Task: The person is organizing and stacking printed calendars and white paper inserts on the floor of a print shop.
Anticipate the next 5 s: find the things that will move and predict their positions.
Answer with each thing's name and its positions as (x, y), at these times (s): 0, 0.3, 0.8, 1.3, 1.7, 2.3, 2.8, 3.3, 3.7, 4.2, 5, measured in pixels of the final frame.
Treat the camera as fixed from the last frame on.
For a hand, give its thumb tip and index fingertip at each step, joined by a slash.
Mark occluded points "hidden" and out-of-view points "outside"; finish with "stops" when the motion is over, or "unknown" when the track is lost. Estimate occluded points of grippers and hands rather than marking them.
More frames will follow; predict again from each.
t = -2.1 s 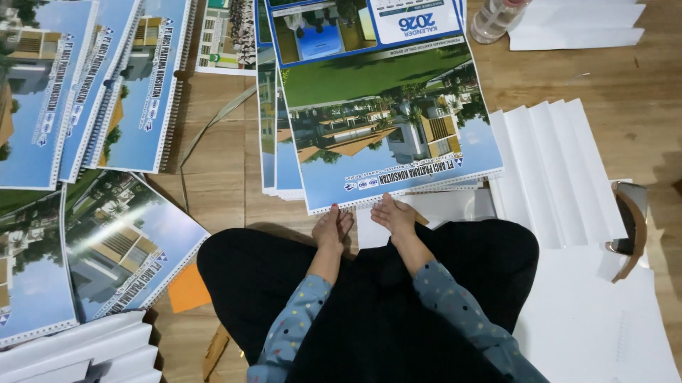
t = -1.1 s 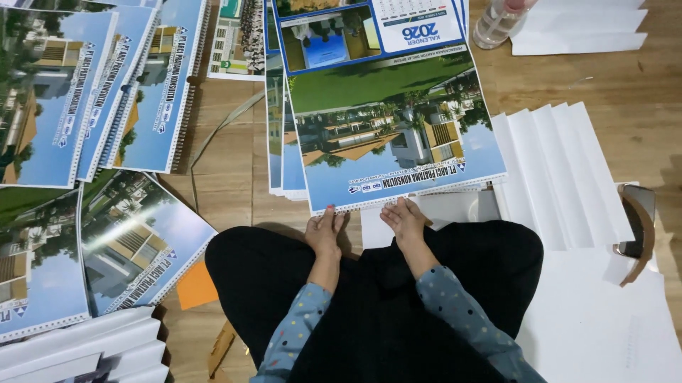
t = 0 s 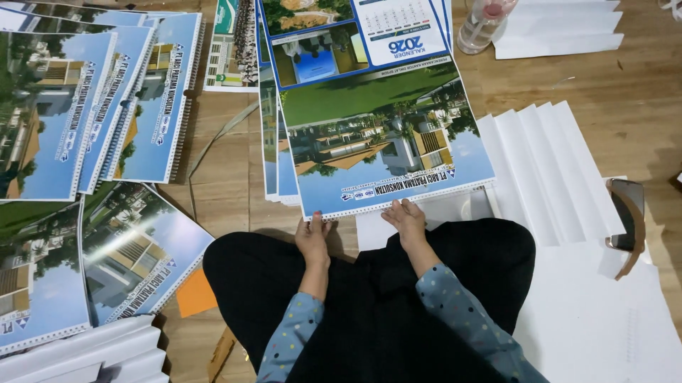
wire-bound 2026 calendar: (370, 87) (367, 84) (361, 91) (360, 96) (301, 60) outside outside hidden hidden hidden hidden
pleated white paper stack: (550, 173) (550, 173) (550, 173) (550, 173) (550, 173) (550, 173) (550, 173) (550, 151) (564, 148) outside (599, 49)
white wire binding coil: hidden hidden hidden hidden hidden hidden hidden hidden hidden (544, 103) (504, 122)
left hand: (319, 212)/(314, 211) (310, 210)/(312, 214) (318, 205)/(315, 211) (318, 209)/(315, 199) (246, 249)/(250, 239) outside outside/(9, 220) (276, 186)/(265, 171) (292, 194)/(285, 180) (300, 191)/(296, 173) (325, 198)/(323, 177)
right hand: (394, 198)/(402, 199) (395, 198)/(400, 200) (430, 181)/(432, 191) (434, 216)/(433, 197) (393, 207)/(393, 187) (215, 169)/(221, 138) (384, 214)/(382, 201) (518, 192)/(550, 179) (548, 195)/(557, 190) outside (518, 132)/(524, 120)

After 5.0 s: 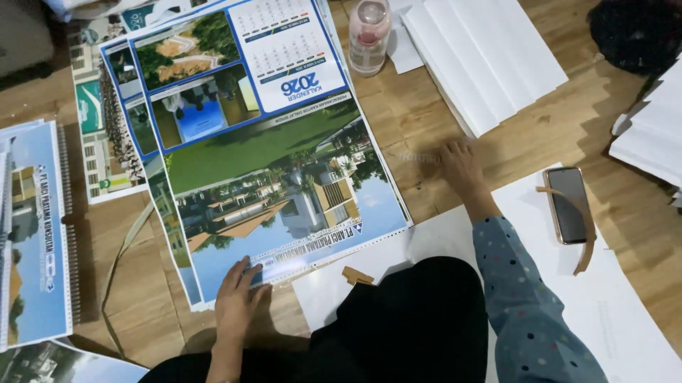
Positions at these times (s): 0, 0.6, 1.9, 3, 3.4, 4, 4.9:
set of punched 2026 calendar sheets: (266, 140) (266, 140) (270, 154) stops
white wire binding coil: (421, 157) (478, 196) stops
left hand: (267, 290)/(258, 268) (300, 287)/(298, 264) (341, 257)/(334, 229) (341, 242)/(345, 219) (337, 235)/(338, 222) (320, 218)/(317, 222) (323, 223)/(318, 211)
right hand: (437, 163)/(438, 150) (395, 226)/(400, 215) (399, 192)/(388, 193) (394, 213)/(404, 196) (353, 210)/(360, 196) (366, 211)/(366, 195) (338, 215)/(339, 201)

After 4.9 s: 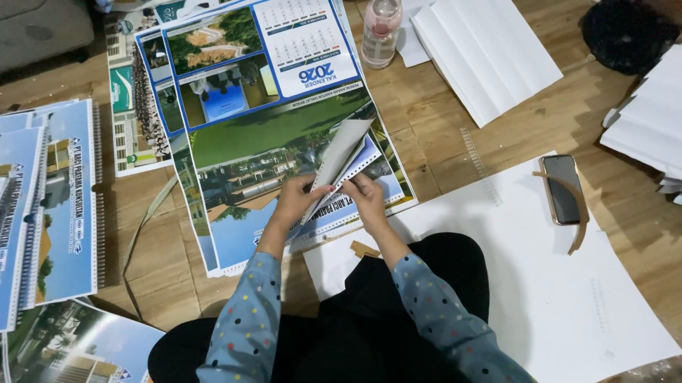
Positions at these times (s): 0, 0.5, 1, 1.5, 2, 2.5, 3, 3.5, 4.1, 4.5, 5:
left hand: (329, 187)/(325, 178) (319, 176)/(307, 151) (347, 201)/(350, 186) (320, 177)/(326, 168) (334, 190)/(333, 174) (313, 169)/(313, 160) (327, 184)/(330, 173) (330, 188)/(332, 175) (328, 189)/(330, 178) (327, 185)/(331, 175) (322, 181)/(335, 173)
right hand: (344, 183)/(346, 171) (357, 189)/(366, 172) (363, 187)/(363, 181) (364, 191)/(400, 180) (347, 181)/(346, 173) (365, 195)/(366, 184) (335, 176)/(345, 167) (334, 175)/(343, 167) (334, 177)/(346, 169) (337, 178)/(347, 171) (341, 178)/(348, 170)

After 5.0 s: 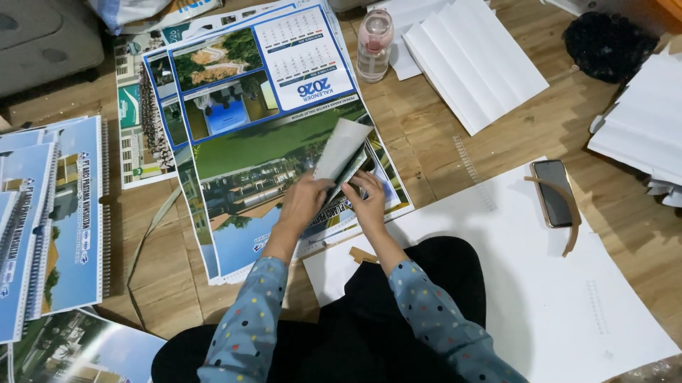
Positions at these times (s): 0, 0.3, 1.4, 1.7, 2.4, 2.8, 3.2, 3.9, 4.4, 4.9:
set of punched 2026 calendar sheets: (279, 135) (278, 135) (279, 132) (278, 133) (278, 155) (261, 152) (284, 160) (265, 126) (246, 163) (266, 160)
left hand: (322, 189)/(334, 181) (330, 197)/(334, 187) (326, 193)/(331, 185) (338, 193)/(333, 185) (328, 264)/(309, 240) (168, 258)/(147, 274) (202, 250)/(203, 255) (192, 221)/(184, 209) (91, 211)/(46, 199) (128, 227)/(68, 218)
right hand: (340, 186)/(347, 178) (340, 187)/(348, 179) (343, 188)/(350, 181) (353, 191)/(360, 182) (379, 173)/(365, 182) (343, 186)/(349, 172) (366, 177)/(376, 177) (367, 153)/(367, 155) (408, 128)/(423, 102) (408, 156)/(426, 132)

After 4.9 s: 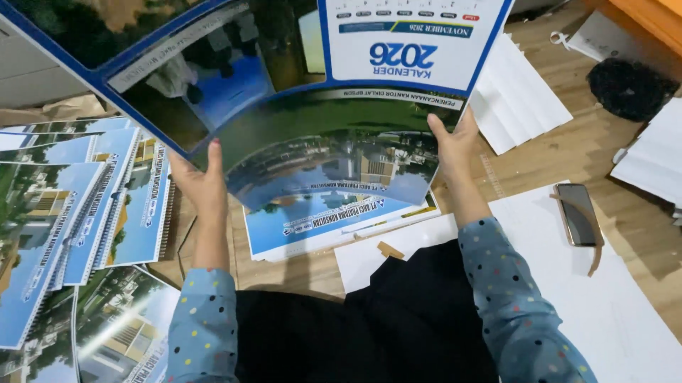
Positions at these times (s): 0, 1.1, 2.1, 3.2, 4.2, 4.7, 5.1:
set of punched 2026 calendar sheets: (320, 106) (306, 140) (304, 136) (306, 138) (305, 131) stops
white wire binding coil: (494, 183) (494, 183) (494, 183) (494, 183) (494, 174) (454, 163) (369, 228)
left hand: (212, 145)/(177, 129) (245, 214)/(230, 209) (325, 239)/(327, 241) (326, 236)/(326, 239) (405, 262)/(393, 263) (396, 254)/(384, 247) (354, 241)/(353, 232)
right hand: (428, 120)/(445, 101) (390, 187)/(400, 173) (405, 220)/(412, 211) (408, 224)/(414, 221) (507, 197)/(509, 196) (466, 166)/(472, 163) (392, 216)/(390, 213)

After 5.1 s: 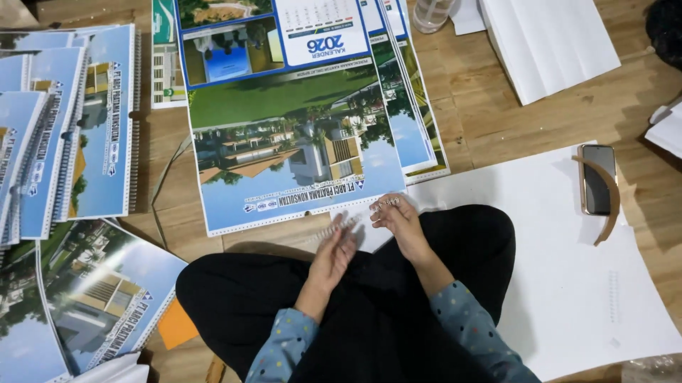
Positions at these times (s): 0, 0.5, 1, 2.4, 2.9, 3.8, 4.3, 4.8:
left hand: (339, 230)/(340, 217) (333, 215)/(338, 217) (331, 217)/(329, 221) (330, 208)/(327, 218) (325, 211)/(320, 216) (327, 215)/(311, 219) (329, 217)/(311, 219) (322, 212)/(313, 214)
right hand: (384, 204)/(382, 199) (393, 203)/(392, 203) (395, 203)/(398, 201) (390, 199)/(393, 202) (391, 199)/(396, 202) (391, 203)/(397, 203) (390, 203)/(399, 200) (395, 196)/(397, 197)

